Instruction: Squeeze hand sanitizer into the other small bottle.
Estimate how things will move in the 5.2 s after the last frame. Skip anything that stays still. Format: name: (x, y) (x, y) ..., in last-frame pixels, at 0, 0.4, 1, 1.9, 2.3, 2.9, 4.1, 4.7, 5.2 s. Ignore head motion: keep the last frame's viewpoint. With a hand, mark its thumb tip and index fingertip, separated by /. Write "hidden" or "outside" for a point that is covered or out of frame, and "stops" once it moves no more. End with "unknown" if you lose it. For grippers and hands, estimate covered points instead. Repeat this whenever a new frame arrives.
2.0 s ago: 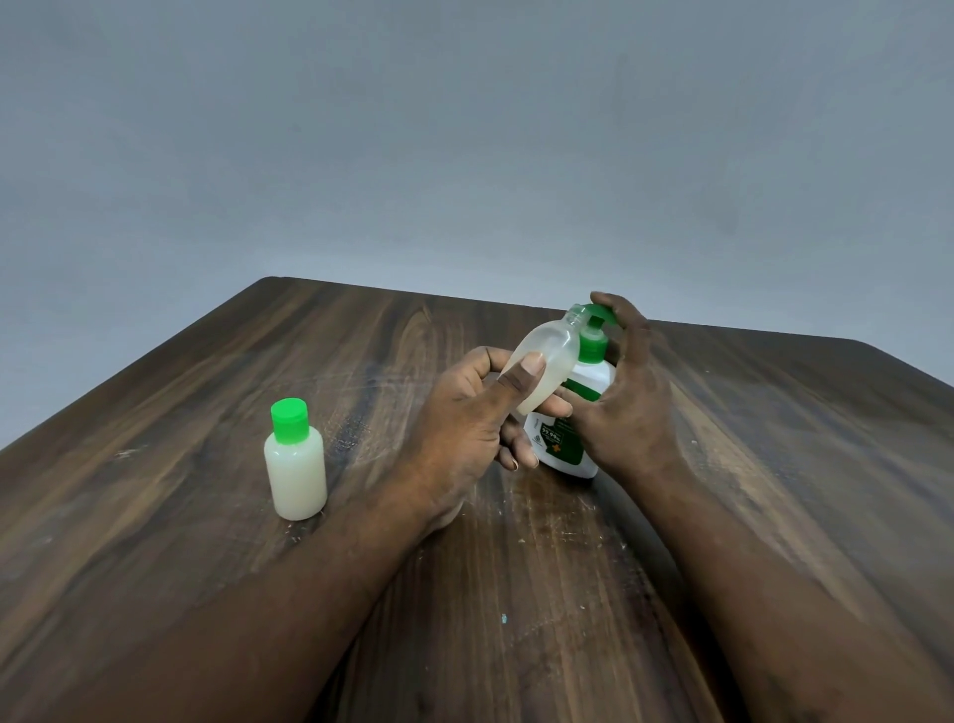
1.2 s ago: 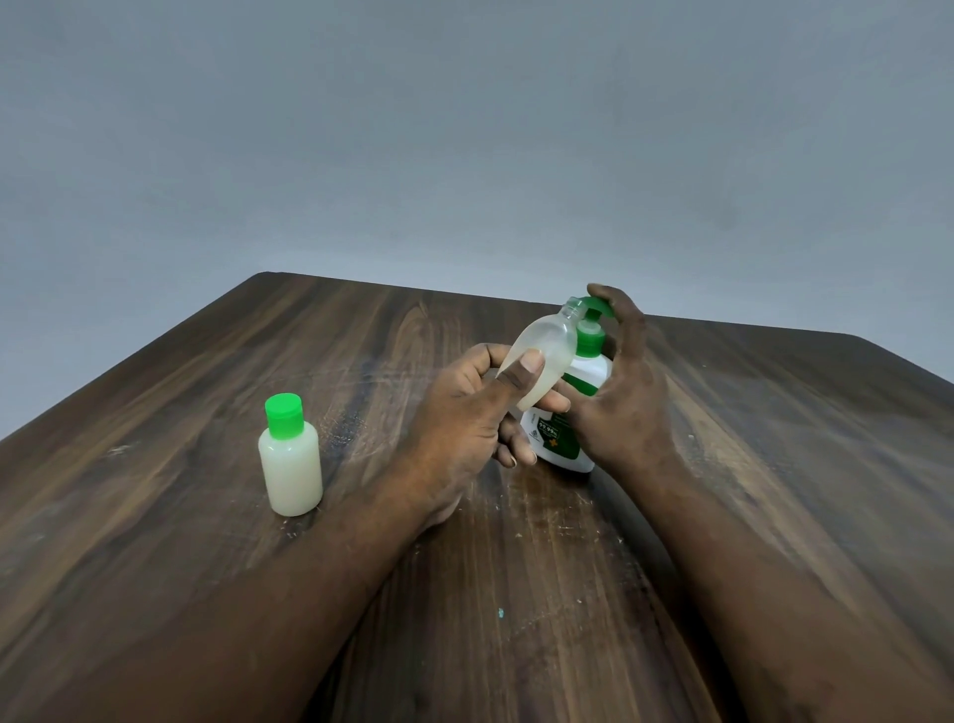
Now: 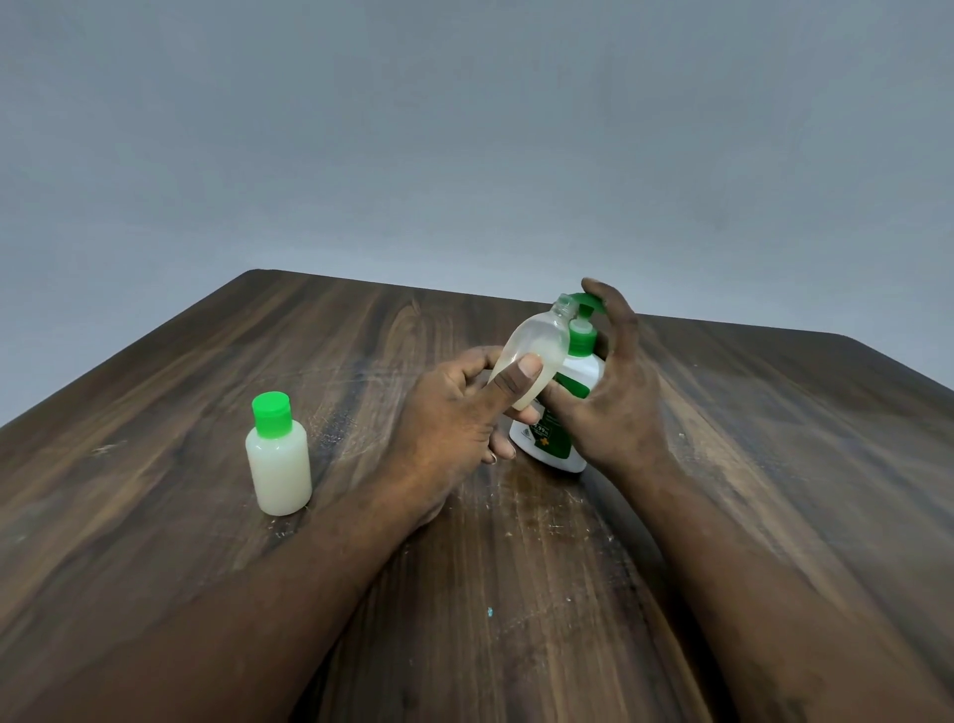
left hand: (530, 357)/(529, 357) (530, 362)/(529, 361) (529, 362)/(534, 374) (529, 363)/(535, 380) (532, 361)/(539, 378) (532, 365)/(539, 382) (534, 359)/(540, 371) stops

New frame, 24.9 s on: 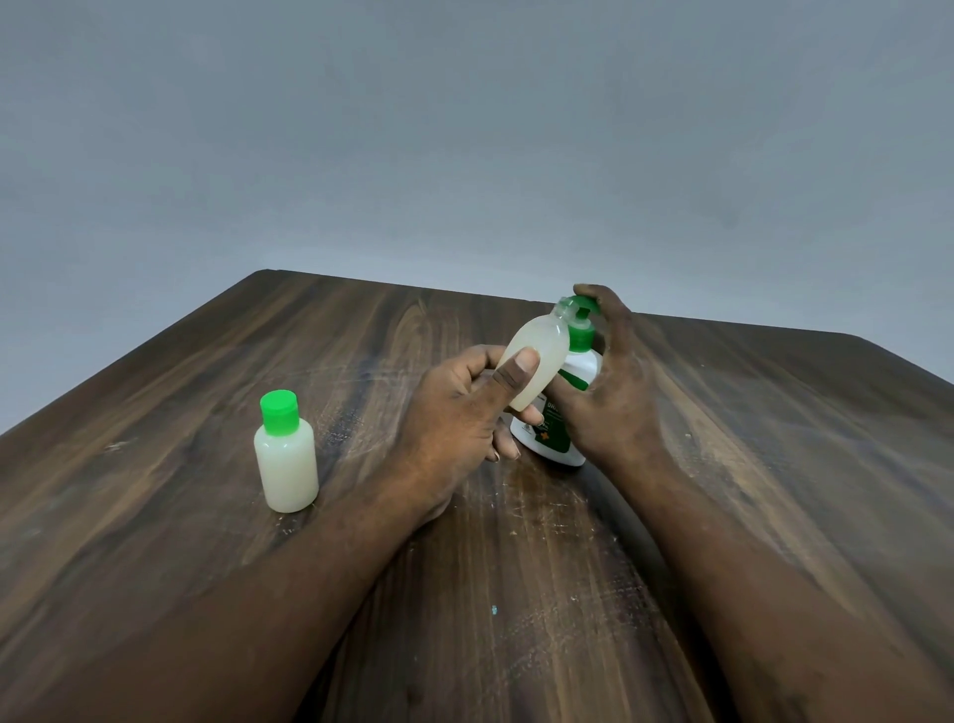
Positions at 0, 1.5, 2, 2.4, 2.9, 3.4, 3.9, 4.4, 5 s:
left hand: (524, 350)/(529, 364) (529, 351)/(533, 365) (531, 353)/(535, 372) (530, 356)/(535, 372) (532, 358)/(537, 372) (534, 360)/(536, 373) (536, 363)/(538, 377) stops

